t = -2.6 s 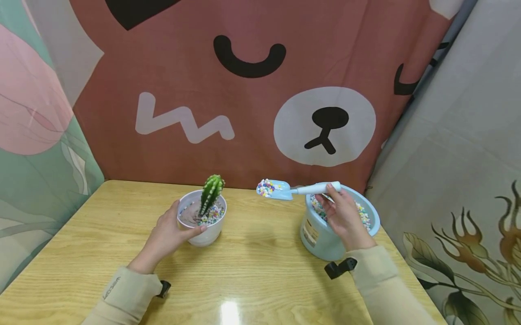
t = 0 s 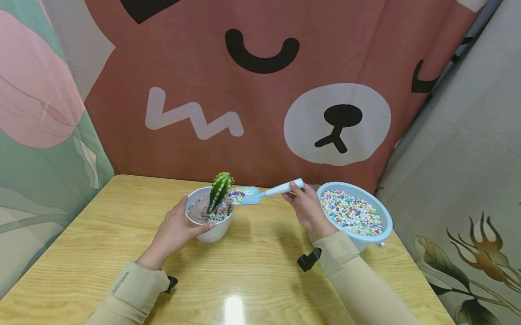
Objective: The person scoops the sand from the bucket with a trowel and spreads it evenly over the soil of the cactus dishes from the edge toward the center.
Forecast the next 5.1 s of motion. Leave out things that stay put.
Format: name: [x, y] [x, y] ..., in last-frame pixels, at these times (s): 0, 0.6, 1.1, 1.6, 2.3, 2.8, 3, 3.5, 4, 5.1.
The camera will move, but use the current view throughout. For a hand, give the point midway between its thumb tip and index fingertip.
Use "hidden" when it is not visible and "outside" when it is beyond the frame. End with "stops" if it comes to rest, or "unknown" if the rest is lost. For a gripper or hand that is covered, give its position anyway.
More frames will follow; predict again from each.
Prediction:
light blue trowel: [263, 194] [260, 195] [259, 195] [259, 194] [260, 190] [258, 190] [258, 190] [257, 189] stops
right hand: [292, 184] [288, 184] [287, 183] [285, 180] [284, 176] [281, 175] [281, 174] [280, 172] [280, 173] [276, 172]

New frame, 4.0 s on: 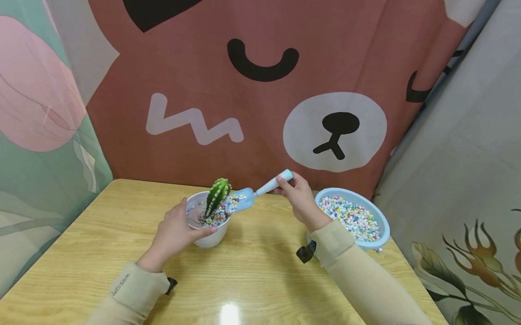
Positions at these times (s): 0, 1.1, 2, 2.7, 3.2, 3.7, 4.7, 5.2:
light blue trowel: [256, 193] [254, 192] [255, 189] [305, 192] [356, 201] [395, 224] [383, 222] [370, 221]
right hand: [279, 178] [275, 176] [279, 174] [339, 183] [394, 198] [437, 224] [415, 219] [401, 217]

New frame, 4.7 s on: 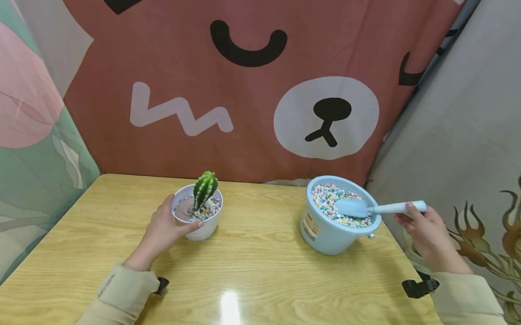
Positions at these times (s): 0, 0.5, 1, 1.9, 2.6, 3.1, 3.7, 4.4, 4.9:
light blue trowel: [375, 209] [363, 209] [359, 210] [364, 205] [362, 202] [365, 203] [364, 200] [329, 186] [305, 184]
right hand: [407, 205] [393, 204] [386, 208] [398, 207] [399, 205] [403, 203] [401, 202] [367, 186] [341, 182]

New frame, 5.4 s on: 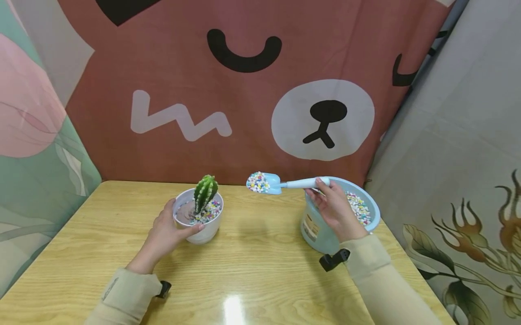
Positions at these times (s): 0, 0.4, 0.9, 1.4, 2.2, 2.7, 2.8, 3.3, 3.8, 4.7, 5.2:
light blue trowel: [285, 185] [272, 186] [263, 188] [257, 190] [253, 194] [251, 195] [251, 195] [250, 195] stops
right hand: [319, 180] [306, 178] [295, 179] [288, 182] [283, 185] [281, 185] [280, 185] [278, 185] [277, 183] [274, 180] [272, 176]

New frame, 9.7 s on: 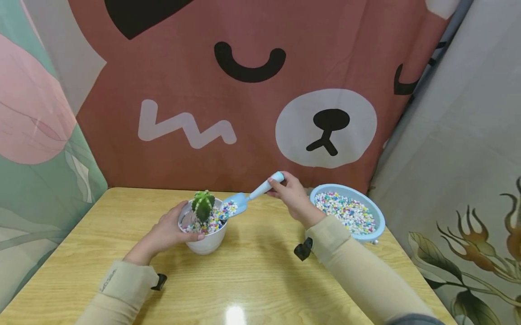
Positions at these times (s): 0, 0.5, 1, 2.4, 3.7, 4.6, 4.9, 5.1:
light blue trowel: [249, 198] [248, 198] [249, 198] [248, 194] [249, 191] [288, 187] [307, 190] [320, 191]
right hand: [271, 179] [271, 181] [272, 181] [267, 175] [270, 173] [322, 177] [342, 181] [356, 185]

